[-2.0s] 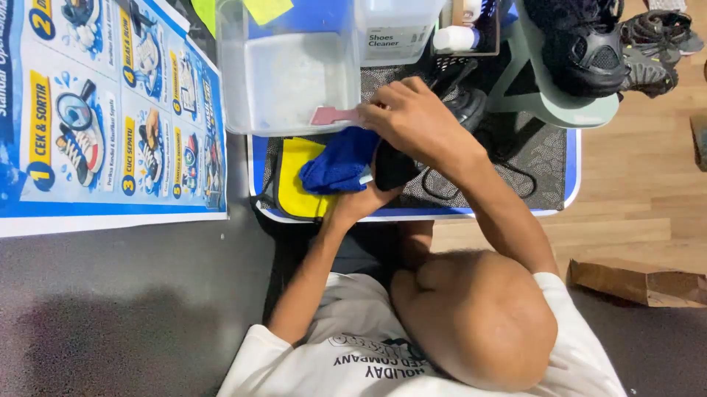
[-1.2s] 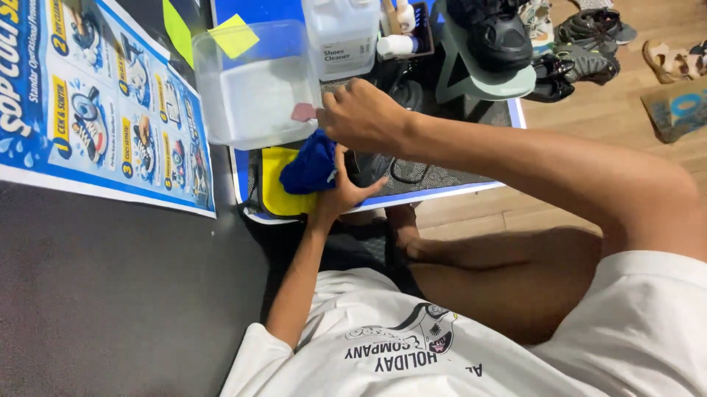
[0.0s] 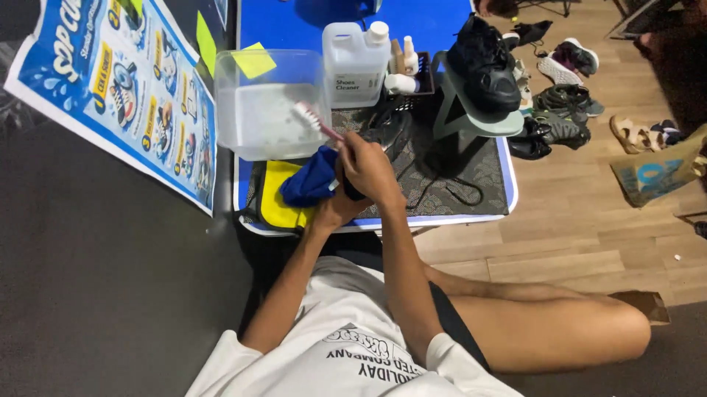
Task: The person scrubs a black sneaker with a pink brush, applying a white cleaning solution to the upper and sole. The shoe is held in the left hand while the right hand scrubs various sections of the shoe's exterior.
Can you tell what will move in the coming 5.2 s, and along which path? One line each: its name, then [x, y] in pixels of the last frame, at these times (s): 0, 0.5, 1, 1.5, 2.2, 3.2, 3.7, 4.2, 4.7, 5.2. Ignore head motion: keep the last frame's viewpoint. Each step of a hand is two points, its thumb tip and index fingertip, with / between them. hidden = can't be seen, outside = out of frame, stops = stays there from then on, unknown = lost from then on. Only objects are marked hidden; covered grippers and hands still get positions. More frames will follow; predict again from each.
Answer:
pink scrubbing brush: [323, 128] [367, 128] [406, 130] [420, 121] [414, 124] [418, 122] [419, 129] [423, 122] [416, 128] [424, 117]
black sneaker: [378, 143] [379, 154] [370, 133] [374, 124] [380, 117] [377, 108] [378, 112] stops
left hand: [390, 191]/[356, 155] [385, 190]/[365, 152] [368, 166]/[345, 133] [366, 162]/[347, 117] [375, 155]/[348, 111] [372, 147]/[348, 106] [373, 149]/[349, 108] [372, 153]/[351, 109] [372, 156]/[351, 116] [373, 156]/[350, 116]
right hand: [343, 146]/[343, 149] [386, 145]/[380, 139] [422, 145]/[413, 138] [432, 138]/[427, 123] [426, 146]/[421, 136] [434, 144]/[425, 128] [435, 147]/[429, 130] [434, 137]/[434, 118] [429, 148]/[417, 132] [429, 145]/[420, 132]

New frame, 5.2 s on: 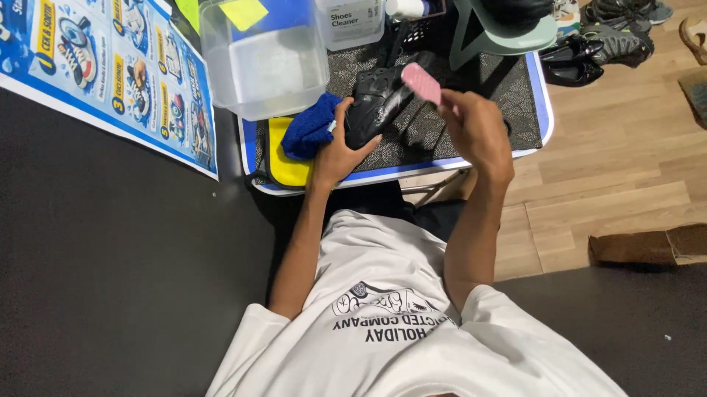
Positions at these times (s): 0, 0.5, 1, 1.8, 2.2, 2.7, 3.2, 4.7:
pink scrubbing brush: [432, 92] [413, 117] [408, 124] [421, 112] [412, 128] [410, 130] [407, 124] [418, 106]
right hand: [440, 122]/[429, 108] [433, 133]/[419, 123] [426, 140]/[415, 130] [437, 136]/[420, 121] [434, 141]/[416, 127] [433, 137]/[416, 124] [425, 133]/[413, 123] [428, 123]/[420, 112]

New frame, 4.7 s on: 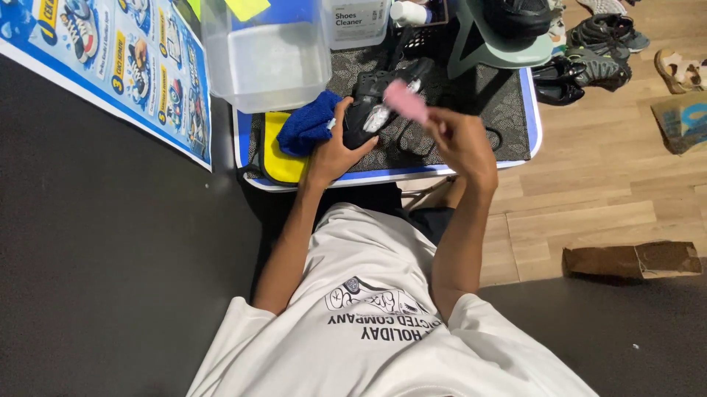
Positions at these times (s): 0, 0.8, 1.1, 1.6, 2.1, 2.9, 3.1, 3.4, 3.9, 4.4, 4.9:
pink scrubbing brush: [419, 109] [430, 106] [434, 99] [433, 96] [429, 106] [431, 110] [439, 104] [450, 89] [443, 97] [448, 95] [427, 109]
right hand: [427, 126]/[420, 115] [437, 124]/[432, 112] [438, 122]/[432, 110] [434, 121]/[429, 114] [432, 129]/[427, 118] [442, 124]/[436, 108] [448, 119]/[444, 104] [454, 103]/[459, 80] [449, 110]/[449, 97] [455, 114]/[456, 98] [437, 128]/[435, 110]

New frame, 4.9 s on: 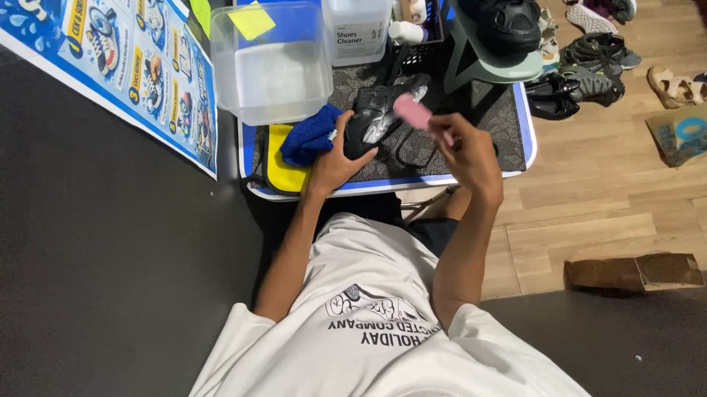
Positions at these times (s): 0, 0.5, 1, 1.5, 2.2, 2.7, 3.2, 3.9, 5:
pink scrubbing brush: [424, 120] [400, 140] [406, 131] [414, 122] [406, 133] [405, 134] [420, 116] [408, 124] [424, 113]
right hand: [434, 139]/[433, 121] [420, 154]/[409, 136] [428, 146]/[412, 127] [426, 142]/[415, 129] [423, 143]/[410, 130] [423, 141]/[410, 130] [434, 113]/[442, 106] [432, 108]/[424, 112] [438, 107]/[431, 114]

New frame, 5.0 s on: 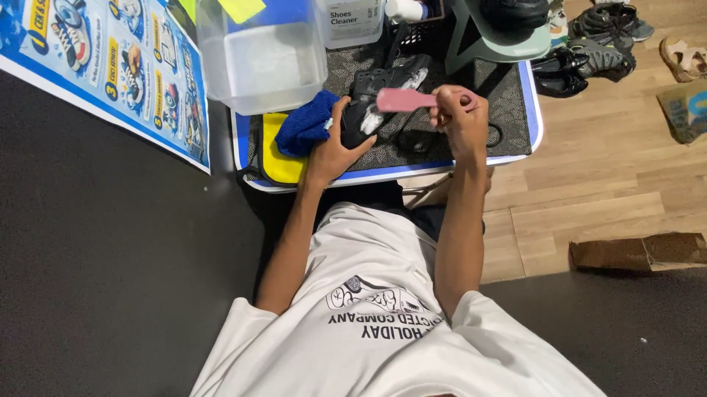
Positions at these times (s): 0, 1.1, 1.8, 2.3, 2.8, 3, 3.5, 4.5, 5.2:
pink scrubbing brush: [422, 100] [435, 98] [454, 88] [453, 87] [454, 81] [457, 76] [457, 76] [453, 88] [453, 81]
right hand: [437, 94]/[430, 101] [458, 90]/[449, 96] [480, 88]/[476, 94] [478, 88]/[475, 88] [479, 88]/[475, 83] [477, 89]/[474, 84] [477, 88]/[473, 86] [480, 87]/[471, 84] [478, 86]/[467, 84]

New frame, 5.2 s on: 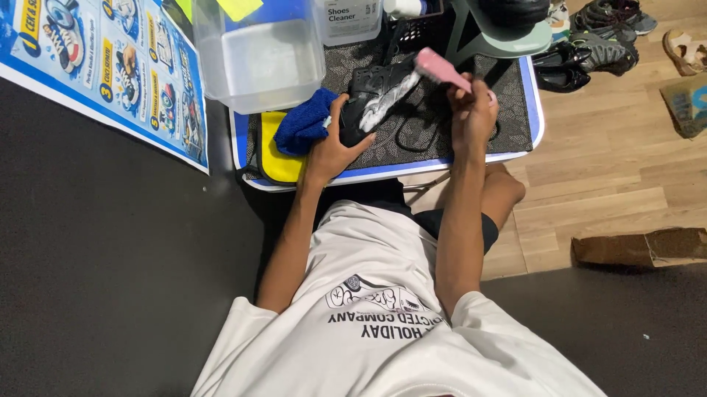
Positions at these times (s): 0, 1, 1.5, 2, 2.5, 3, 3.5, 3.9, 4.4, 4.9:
pink scrubbing brush: [452, 75] [430, 97] [419, 101] [417, 112] [415, 105] [428, 100] [437, 91] [471, 74] [456, 73] [451, 80]
right hand: [478, 80]/[467, 78] [457, 80]/[440, 88] [448, 84]/[434, 91] [435, 93]/[426, 111] [438, 84]/[425, 95] [452, 84]/[440, 91] [458, 77]/[446, 86] [505, 71]/[484, 76] [482, 78]/[467, 76] [477, 85]/[460, 85]

